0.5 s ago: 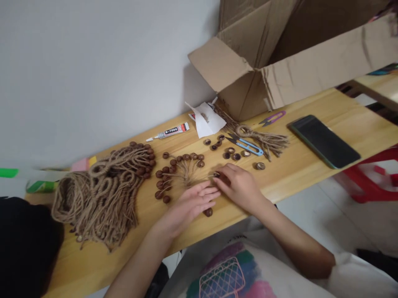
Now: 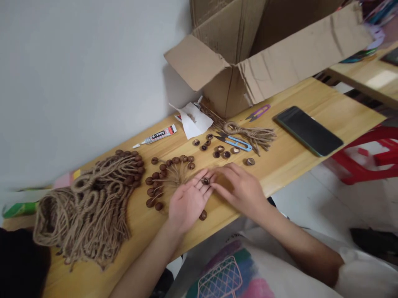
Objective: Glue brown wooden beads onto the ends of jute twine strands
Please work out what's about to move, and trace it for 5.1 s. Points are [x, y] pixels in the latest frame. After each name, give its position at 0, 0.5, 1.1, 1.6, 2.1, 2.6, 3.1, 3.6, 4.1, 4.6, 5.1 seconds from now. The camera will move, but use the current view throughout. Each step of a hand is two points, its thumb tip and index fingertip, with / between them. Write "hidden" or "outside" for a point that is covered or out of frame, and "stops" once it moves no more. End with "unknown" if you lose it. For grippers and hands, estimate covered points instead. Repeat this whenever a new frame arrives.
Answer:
hollow brown bead half: [249, 161] [249, 163] [229, 177] [216, 180] [209, 182] [208, 180] [206, 180] [206, 179] [208, 179] [215, 175] [214, 171]
left hand: [193, 180]/[207, 169] [184, 175]/[209, 171] [185, 175]/[209, 172] stops
right hand: [215, 181]/[217, 170] [248, 167]/[245, 160] [228, 178]/[225, 174] [214, 186]/[210, 175] [208, 186]/[204, 179] [205, 185]/[204, 178] [205, 187]/[203, 176] [205, 183]/[202, 177] [208, 183]/[209, 173] [214, 171]/[217, 175] [207, 159]/[211, 156]

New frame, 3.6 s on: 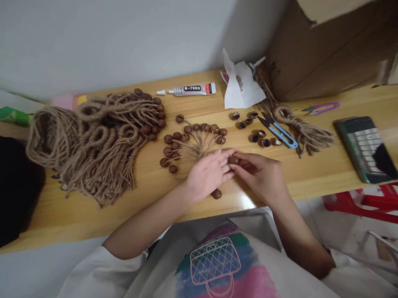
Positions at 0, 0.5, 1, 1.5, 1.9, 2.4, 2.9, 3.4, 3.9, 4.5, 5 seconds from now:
B-7000 glue tube: [192, 89] [192, 89] [192, 89] [192, 89] [191, 89] [205, 91] [268, 169] [254, 166] [258, 164] [297, 157] [275, 162]
small white glue cap: [161, 93] [161, 93] [161, 93] [161, 93] [161, 93] [166, 81] [222, 149] [215, 163] [215, 163] [209, 163] [208, 163]
hollow brown bead half: [235, 160] [241, 160] [250, 159] [250, 155] stops
left hand: [220, 149]/[240, 150] [219, 150]/[239, 150] [220, 149]/[240, 151] [222, 149]/[240, 150] [222, 151]/[238, 150] [223, 151]/[239, 150] [213, 145]/[239, 150] [211, 144]/[238, 148] stops
right hand: [234, 164]/[231, 156] [242, 165]/[242, 154] [258, 155]/[249, 160] [264, 137]/[253, 137] [201, 88]/[194, 86] [213, 98]/[210, 101] [287, 176]/[268, 165] [273, 163]/[253, 161] [291, 148]/[261, 157] [332, 141]/[308, 145] [305, 145]/[283, 154]

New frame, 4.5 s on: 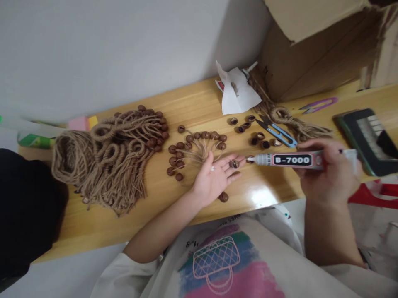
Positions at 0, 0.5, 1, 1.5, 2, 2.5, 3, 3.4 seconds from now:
B-7000 glue tube: [294, 160] [274, 164] [272, 165] stops
right hand: [323, 144]/[303, 148] [300, 149]/[281, 157] [297, 150]/[278, 157] [295, 150]/[278, 159] [293, 151]/[277, 158] [294, 152]/[278, 160] [293, 152]/[280, 159] [291, 152]/[276, 158]

